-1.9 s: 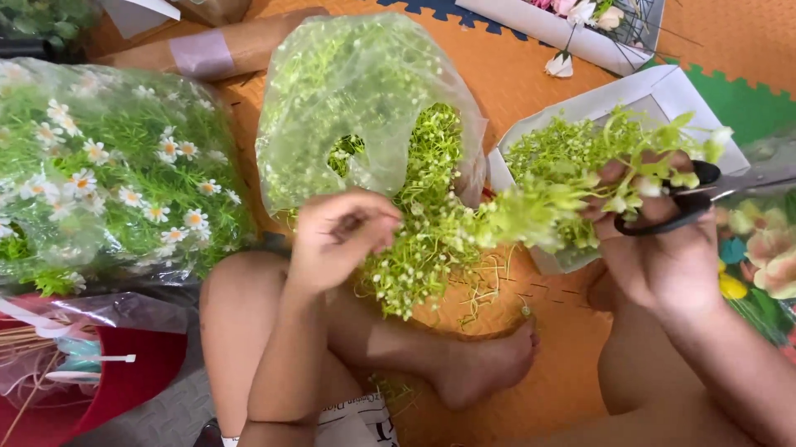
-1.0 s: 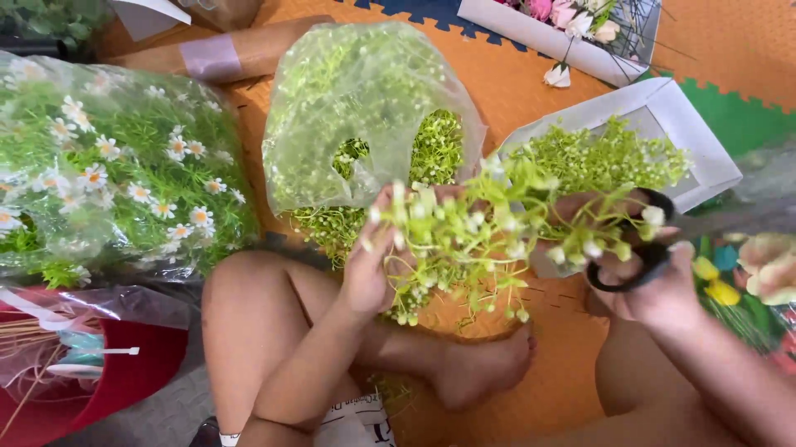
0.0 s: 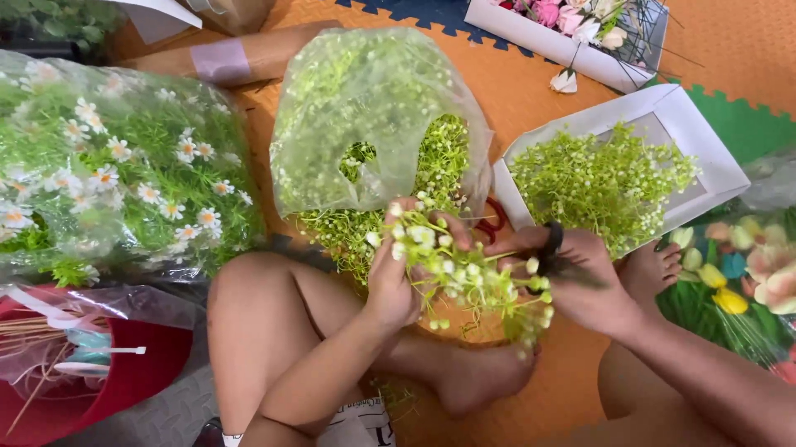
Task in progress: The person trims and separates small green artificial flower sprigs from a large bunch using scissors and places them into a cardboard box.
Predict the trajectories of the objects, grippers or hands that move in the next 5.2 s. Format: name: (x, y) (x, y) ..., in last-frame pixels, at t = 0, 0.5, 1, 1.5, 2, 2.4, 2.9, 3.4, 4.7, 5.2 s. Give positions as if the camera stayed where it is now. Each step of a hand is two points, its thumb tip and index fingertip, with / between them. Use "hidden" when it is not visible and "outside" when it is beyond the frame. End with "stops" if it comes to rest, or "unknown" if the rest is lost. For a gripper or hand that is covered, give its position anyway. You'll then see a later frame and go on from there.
black-handled scissors: (562, 258) (521, 293) (629, 259) (632, 254) (528, 297) (530, 301) (533, 291) (525, 293) (505, 272) (564, 247)
green artificial flower sprig bunch: (470, 273) (483, 272) (477, 274) (480, 311) (462, 262) (479, 305) (479, 318) (468, 286) (462, 276) (460, 288)
left hand: (407, 229)/(433, 213) (482, 282)/(484, 222) (461, 266)/(476, 248) (484, 299)/(456, 308) (444, 261)/(433, 270) (477, 283)/(476, 295) (472, 284)/(490, 293) (478, 263)/(455, 284) (468, 263)/(457, 269) (463, 266)/(454, 271)
right hand: (507, 259)/(492, 246) (511, 273)/(505, 254) (581, 224)/(584, 227) (583, 211)/(584, 219) (507, 323)/(534, 314) (511, 319)/(538, 326) (508, 301)/(530, 314) (503, 308)/(532, 319) (483, 298)/(532, 309) (508, 254)/(512, 252)

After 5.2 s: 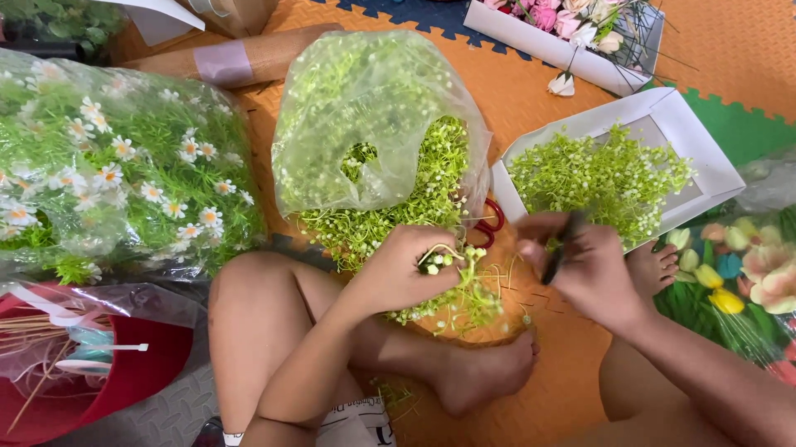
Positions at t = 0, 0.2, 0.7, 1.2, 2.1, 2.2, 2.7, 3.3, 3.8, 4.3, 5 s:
black-handled scissors: (562, 246) (541, 264) (508, 276) (587, 227) (534, 247) (534, 262) (548, 282) (565, 263) (609, 226) (531, 264) (764, 208)
green artificial flower sprig bunch: (460, 286) (463, 276) (467, 273) (471, 262) (480, 289) (483, 280) (495, 294) (499, 285) (515, 251) (472, 268) (623, 204)
left hand: (463, 264)/(454, 269) (483, 277)/(469, 268) (510, 300)/(486, 248) (458, 285)/(476, 234) (447, 224)/(453, 218) (451, 226)/(450, 212) (414, 254)/(418, 243) (460, 258)/(453, 252) (435, 250)/(438, 244) (465, 238)/(467, 247) (484, 268)/(486, 244)
right hand: (507, 253)/(511, 251) (486, 281)/(480, 254) (482, 274)/(476, 248) (549, 219)/(547, 215) (495, 285)/(487, 261) (496, 288)/(490, 274) (524, 310)/(557, 305) (526, 310)/(514, 274) (547, 248)/(545, 214) (498, 287)/(484, 221) (711, 183)/(718, 182)

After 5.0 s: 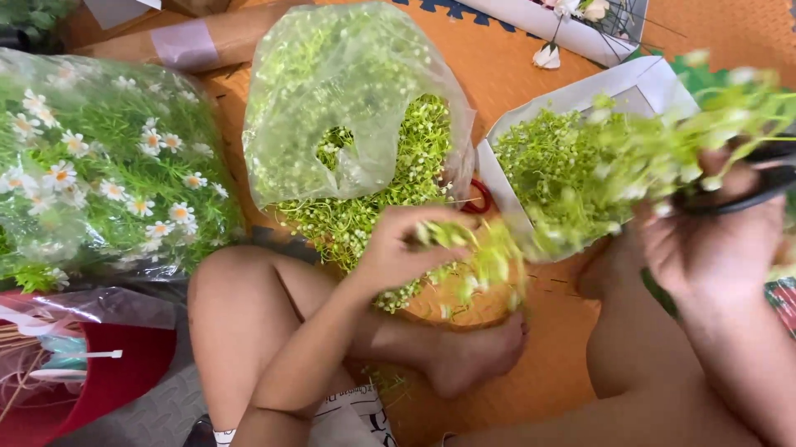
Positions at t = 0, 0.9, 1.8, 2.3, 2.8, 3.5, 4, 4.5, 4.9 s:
black-handled scissors: (752, 180) (566, 234) (671, 159) (621, 159) (613, 162) (672, 176) (672, 191) (529, 278) (475, 248)
green artificial flower sprig bunch: (609, 180) (466, 260) (595, 176) hidden hidden hidden hidden hidden hidden
green artificial flower sprig bunch: hidden hidden (417, 252) (415, 247) (424, 234) (538, 229) (558, 168) (416, 155) (458, 199)
left hand: (469, 253)/(469, 229) (452, 236)/(451, 218) (424, 230)/(425, 194) (371, 237)/(400, 221) (397, 208)/(416, 195) (454, 245)/(464, 246) (410, 205)/(420, 200) (382, 187)/(384, 170) (423, 225)/(428, 221)
right hand: (699, 155)/(706, 154) (517, 252)/(523, 236) (649, 149)/(677, 128) (604, 167)/(634, 172) (574, 164)/(571, 160) (631, 178)/(616, 163) (645, 173)/(656, 157) (537, 285)/(508, 316) (454, 281)/(463, 305)

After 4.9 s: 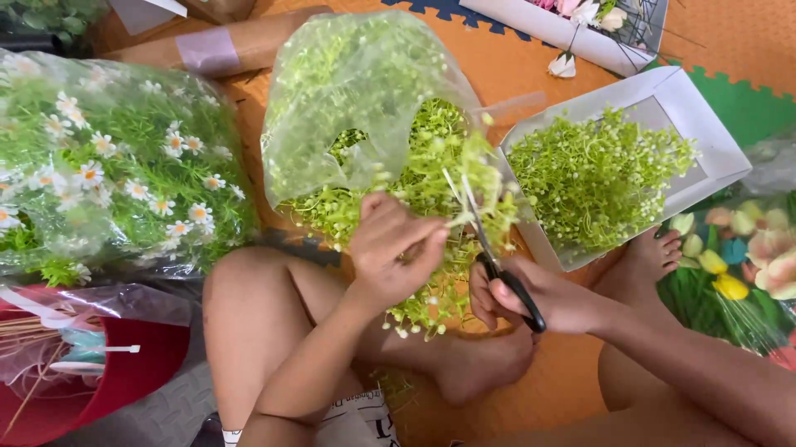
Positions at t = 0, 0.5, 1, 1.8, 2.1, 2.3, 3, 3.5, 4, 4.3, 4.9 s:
black-handled scissors: (488, 255) (483, 314) (498, 322) (485, 314) (486, 307) (486, 304) (521, 286) (567, 272) (606, 232) (516, 266) (565, 258)
green artificial flower sprig bunch: (473, 205) (485, 279) (499, 292) (466, 270) (466, 270) (462, 270) (466, 279) (471, 303) (455, 254) (466, 268) (473, 299)
left hand: (437, 230)/(441, 226) (422, 320)/(408, 317) (472, 351)/(485, 356) (422, 292)/(445, 289) (443, 282)/(457, 276) (440, 276)/(453, 269) (460, 280)/(460, 276) (498, 297)/(486, 301) (437, 234)/(451, 240) (447, 255)/(459, 262) (467, 279)/(480, 279)
right hand: (467, 286)/(474, 311) (521, 350)/(504, 357) (520, 372)/(502, 365) (503, 366)/(502, 363) (487, 357)/(487, 366) (477, 350)/(465, 376) (506, 334)/(503, 352) (500, 281)/(499, 243) (556, 252)/(546, 218) (488, 293)/(515, 292) (507, 275)/(499, 240)

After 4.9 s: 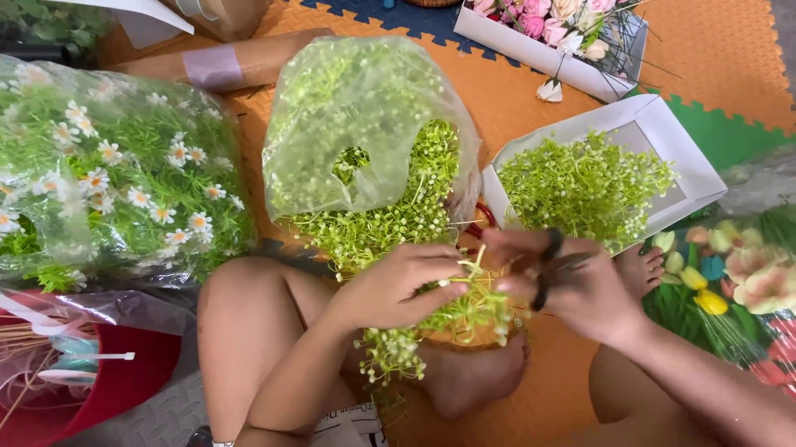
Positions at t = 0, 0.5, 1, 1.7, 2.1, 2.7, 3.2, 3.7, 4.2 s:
black-handled scissors: (556, 267) (642, 255) (737, 228) (577, 226) (541, 260) (569, 250) (524, 268) (597, 186) (555, 245)
green artificial flower sprig bunch: (470, 304) (484, 276) (563, 233) (471, 256) (423, 236) (215, 181) (305, 243) (318, 237) (490, 277)
small green artificial flower sprig: hidden hidden hidden hidden (502, 313) (531, 324) (458, 320) (581, 197) hidden
left hand: (465, 284)/(477, 286) (446, 259)/(458, 236) (444, 253)/(438, 245) (445, 258)/(436, 229) (376, 209)/(365, 207) (281, 192)/(277, 186) (428, 237)/(448, 238) (312, 240)/(300, 232) (439, 266)/(443, 261)
right hand: (502, 282)/(494, 250) (563, 234)/(567, 228) (695, 198)/(705, 193) (523, 247)/(517, 245) (500, 266)/(496, 263) (526, 246)/(521, 249) (489, 290)/(469, 251) (603, 209)/(617, 189) (492, 279)/(482, 219)

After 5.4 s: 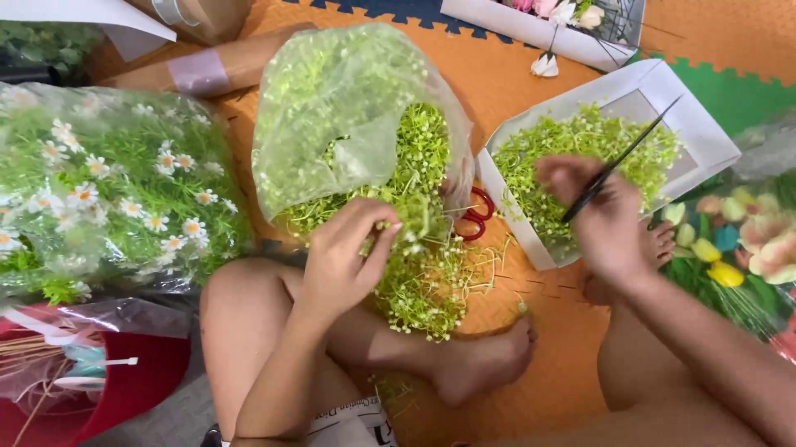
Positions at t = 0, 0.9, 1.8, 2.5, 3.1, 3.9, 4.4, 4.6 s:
black-handled scissors: (609, 170) (528, 245) (602, 182) (562, 253) (586, 223) (531, 297) (471, 273) (472, 282)
green artificial flower sprig bunch: (410, 230) (461, 243) (468, 210) (461, 277) (494, 281) (413, 219) (478, 221) (509, 239)
translucent plastic bag of green sprigs: (359, 124) (350, 121) (352, 146) stops
left hand: (394, 223)/(400, 226) (312, 217)/(304, 182) (392, 234)/(399, 236) (467, 299)/(444, 225) (380, 259)/(397, 217) (359, 200)/(364, 214) (447, 258)/(444, 251) (453, 271)/(467, 263)
right hand: (556, 172)/(545, 165) (482, 258)/(490, 252) (535, 210)/(541, 176) (490, 279)/(487, 273) (514, 250)/(518, 268) (509, 324)/(490, 324) (464, 306)/(474, 341) (476, 324)/(480, 348)

